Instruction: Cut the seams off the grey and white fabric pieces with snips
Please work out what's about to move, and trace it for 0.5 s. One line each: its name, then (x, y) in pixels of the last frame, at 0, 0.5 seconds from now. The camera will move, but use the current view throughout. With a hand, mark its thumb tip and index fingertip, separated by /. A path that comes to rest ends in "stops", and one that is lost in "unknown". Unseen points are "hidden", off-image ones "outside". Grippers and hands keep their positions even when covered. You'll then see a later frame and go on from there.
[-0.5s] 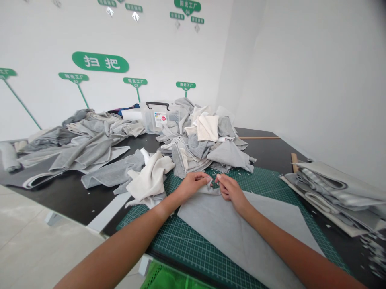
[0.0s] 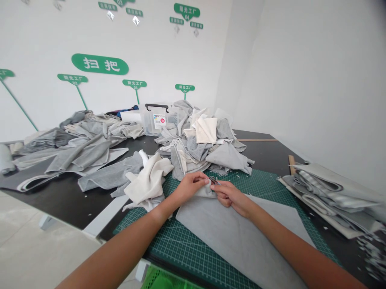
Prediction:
right hand: (212, 186)/(214, 188) (217, 182)/(226, 188)

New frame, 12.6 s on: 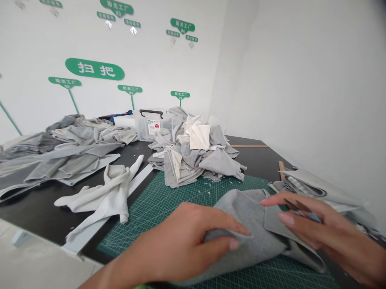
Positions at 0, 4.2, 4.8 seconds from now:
large heather grey fabric piece: (253, 229) (216, 239) (199, 243)
left hand: (237, 243)/(252, 237) (178, 168)/(176, 173) (191, 183)/(192, 187)

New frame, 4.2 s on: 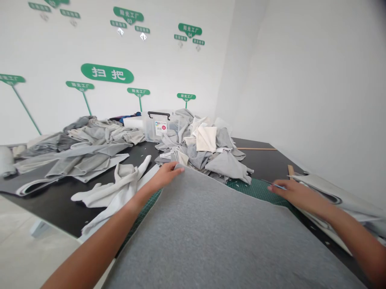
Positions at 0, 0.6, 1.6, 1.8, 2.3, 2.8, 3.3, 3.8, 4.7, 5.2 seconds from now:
large heather grey fabric piece: (223, 241) (206, 244) (205, 246) (205, 241) (208, 233) (206, 237) (205, 239) stops
left hand: (185, 169)/(183, 174) (198, 184)/(198, 188) (196, 181)/(198, 187) (197, 181)/(198, 186) (197, 183)/(199, 186) (198, 184)/(199, 188) (198, 184)/(198, 188) (197, 185)/(197, 189) (199, 187)/(199, 190) (197, 182)/(197, 188)
right hand: (270, 186)/(273, 191) (201, 186)/(201, 186) (202, 185)/(200, 190) (202, 185)/(201, 192) (202, 185)/(201, 191) (201, 186)/(201, 191) (201, 186)/(201, 192) (200, 187)/(201, 193) (206, 182)/(206, 191) (202, 185)/(203, 191)

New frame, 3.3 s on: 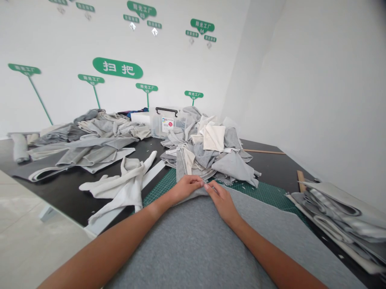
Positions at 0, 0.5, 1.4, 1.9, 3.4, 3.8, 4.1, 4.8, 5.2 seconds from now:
metal thread snips: hidden hidden hidden hidden (319, 227) (319, 230) (313, 224) (299, 207) (294, 207)
large heather grey fabric piece: (211, 241) (210, 243) (211, 242) (211, 243) (240, 253) (246, 258) (242, 252) (231, 245) (230, 247)
left hand: (205, 183)/(205, 188) (204, 185)/(204, 189) (206, 186)/(206, 189) (204, 181)/(203, 187) (234, 200)/(236, 203) (242, 208)/(240, 196) (231, 197)/(231, 197) (278, 210)/(270, 206) (267, 205)/(272, 205)
right hand: (208, 185)/(208, 192) (207, 187)/(207, 193) (213, 182)/(213, 192) (209, 184)/(209, 191) (309, 225)/(314, 231) (310, 231)/(323, 246) unknown

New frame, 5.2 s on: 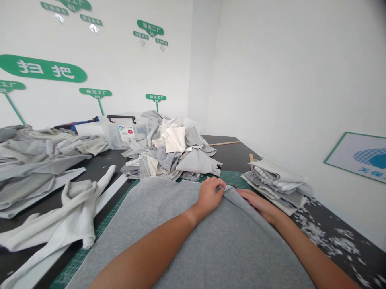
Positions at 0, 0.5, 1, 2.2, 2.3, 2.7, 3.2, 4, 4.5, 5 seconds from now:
metal thread snips: (239, 185) (236, 186) (233, 190) (248, 186) (246, 187) (240, 188) (239, 188) hidden hidden hidden
large heather grey fabric piece: (196, 239) (198, 236) (197, 235) (187, 233) (188, 233) (192, 240) (191, 244) (191, 245) stops
right hand: (235, 191)/(234, 197) (236, 191)/(238, 195) (231, 195)/(237, 200) (240, 193)/(243, 195) unknown

